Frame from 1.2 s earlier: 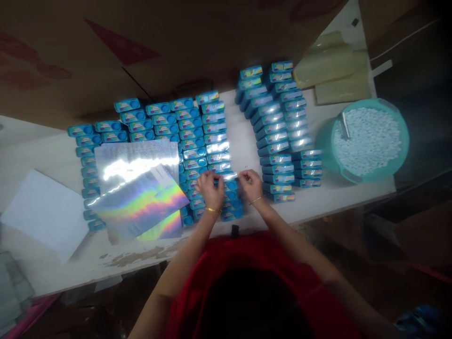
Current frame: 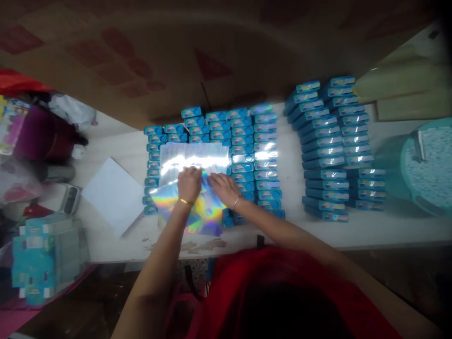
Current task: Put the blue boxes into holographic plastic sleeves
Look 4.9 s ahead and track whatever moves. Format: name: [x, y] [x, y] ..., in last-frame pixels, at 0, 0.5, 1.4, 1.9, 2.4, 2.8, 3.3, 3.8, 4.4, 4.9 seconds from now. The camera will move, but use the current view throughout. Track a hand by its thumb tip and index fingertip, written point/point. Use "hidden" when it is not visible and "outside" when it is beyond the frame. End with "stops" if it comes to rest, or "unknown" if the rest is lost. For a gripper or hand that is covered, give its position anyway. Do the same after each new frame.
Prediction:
holographic sticker strip: hidden [209, 189] [277, 193] [272, 192] stops
holographic sticker strip: hidden hidden hidden hidden hidden hidden hidden [199, 195] [273, 211] [277, 202]
left hand: [200, 174]/[204, 170] [208, 192]/[208, 190] [272, 195]/[271, 197] [270, 193]/[267, 190] [264, 203]/[272, 194] [192, 178]/[194, 170] [196, 178]/[199, 172] [199, 197]/[198, 197] [262, 211]/[259, 213] [269, 205]/[269, 206]
right hand: [215, 186]/[207, 179] [215, 184]/[208, 178] [287, 191]/[287, 196] [287, 192]/[284, 189] [290, 204]/[279, 193] [226, 193]/[217, 182] [211, 191]/[203, 183] [210, 189]/[204, 181] [283, 210]/[283, 214] [289, 200]/[287, 204]

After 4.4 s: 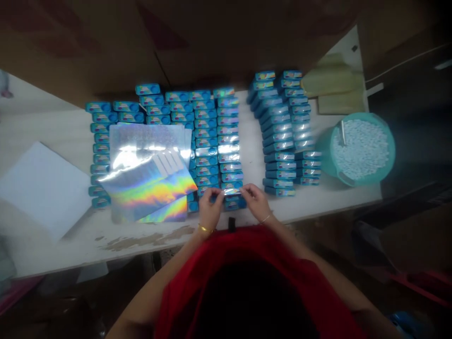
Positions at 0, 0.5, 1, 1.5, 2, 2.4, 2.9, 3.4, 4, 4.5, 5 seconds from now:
holographic sticker strip: hidden hidden hidden hidden hidden [159, 191] [231, 203] [242, 195] [239, 193] [235, 195] [235, 195]
left hand: [222, 192]/[219, 195] [231, 187]/[230, 189] [225, 194]/[231, 185] [169, 172]/[169, 163] [150, 170]/[156, 166] [147, 196]/[144, 198] [221, 203]/[220, 206] [236, 197]/[235, 199] [233, 202]/[234, 191] [191, 192]/[191, 182] [145, 170]/[150, 169]
right hand: [240, 189]/[241, 194] [248, 182]/[247, 186] [252, 188]/[244, 182] [219, 182]/[211, 169] [173, 179]/[165, 172] [173, 177]/[167, 183] [241, 204]/[241, 209] [252, 193]/[253, 199] [255, 195]/[249, 187] [244, 195]/[240, 181] [165, 182]/[159, 172]

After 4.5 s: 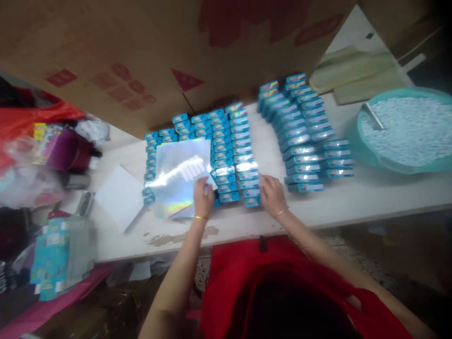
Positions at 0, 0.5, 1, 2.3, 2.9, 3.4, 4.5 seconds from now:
left hand: [209, 186]/[210, 178] [177, 173]/[181, 173] [178, 172]/[180, 172] [250, 201]/[246, 203] [253, 201]/[253, 203] [255, 208]/[254, 197] [256, 197]/[257, 177]
right hand: [259, 188]/[254, 175] [191, 182]/[187, 175] [191, 182]/[188, 174] [268, 198]/[265, 204] [270, 196]/[270, 200] [274, 203]/[269, 194] [227, 119]/[227, 108]

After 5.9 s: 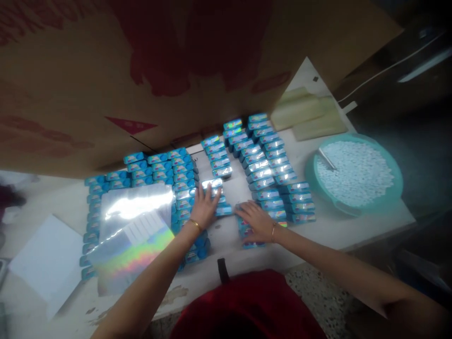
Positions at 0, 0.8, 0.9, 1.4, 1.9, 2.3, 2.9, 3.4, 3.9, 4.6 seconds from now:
holographic sticker sheet: [133, 252] [133, 252] [133, 252] [133, 252] [136, 253] [147, 255] [149, 247] [153, 248] stops
bunch of blue boxes: [216, 198] [243, 186] [243, 186] [249, 190] stops
bunch of blue boxes: [217, 156] [217, 156] [217, 156] [219, 153] [226, 154] stops
holographic sticker strip: hidden hidden hidden hidden hidden hidden [133, 242] [127, 228] [164, 170] [177, 150]
left hand: [215, 215]/[221, 190] [241, 201]/[240, 175] [237, 187]/[222, 168] [207, 145]/[201, 147] [130, 219]/[132, 208] [120, 241]/[129, 238] [127, 257]/[132, 255] [109, 231]/[109, 235] [148, 169]/[148, 173] [167, 150]/[167, 153]
right hand: [242, 245]/[234, 212] [244, 249]/[237, 221] [242, 247]/[237, 221] [229, 246]/[223, 226] [179, 242]/[173, 228] [129, 236]/[132, 234] [141, 226]/[145, 227] [126, 227]/[137, 228] [171, 163]/[173, 170] [179, 146]/[186, 144]

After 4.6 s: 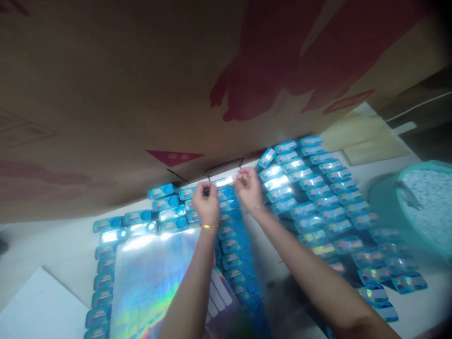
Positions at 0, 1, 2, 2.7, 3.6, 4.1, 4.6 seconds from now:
holographic sticker sheet: [191, 311] [191, 311] [190, 332] [186, 334] stops
holographic sticker strip: hidden hidden [173, 307] [172, 313] [230, 192] [227, 192] [225, 194]
left hand: [215, 183]/[214, 187] [214, 187]/[202, 179] [168, 320]/[174, 305] [152, 326]/[147, 330] [221, 196]/[221, 198] [219, 208]/[225, 196] [167, 289]/[172, 275]
right hand: [233, 177]/[239, 174] [236, 185]/[228, 186] [192, 285]/[198, 283] [184, 319]/[190, 316] [241, 190]/[243, 196] [244, 203]/[232, 192] [210, 267]/[201, 253]

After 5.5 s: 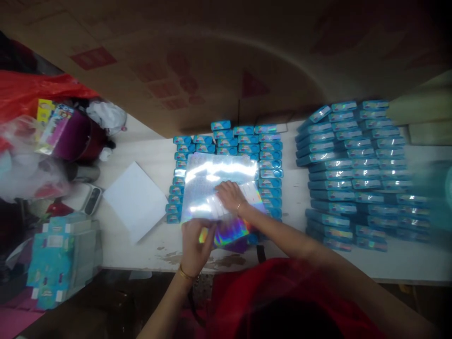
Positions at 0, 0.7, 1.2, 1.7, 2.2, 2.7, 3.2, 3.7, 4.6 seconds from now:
holographic sticker strip: [218, 218] [264, 156] [274, 146] stops
holographic sticker strip: hidden hidden hidden hidden hidden hidden [213, 216] [228, 197] [279, 150]
left hand: [213, 226]/[212, 226] [258, 153]/[255, 156] [269, 141]/[269, 143] [268, 142]/[266, 137] [260, 155]/[266, 146] [204, 203]/[207, 201] [209, 225]/[211, 224] [217, 199]/[212, 202] [269, 149]/[268, 151]
right hand: [216, 193]/[215, 193] [279, 149]/[280, 156] [289, 142]/[289, 144] [284, 147]/[282, 142] [289, 158]/[283, 146] [218, 204]/[215, 206] [219, 201]/[215, 202] [238, 195]/[239, 200] [292, 150]/[290, 156]

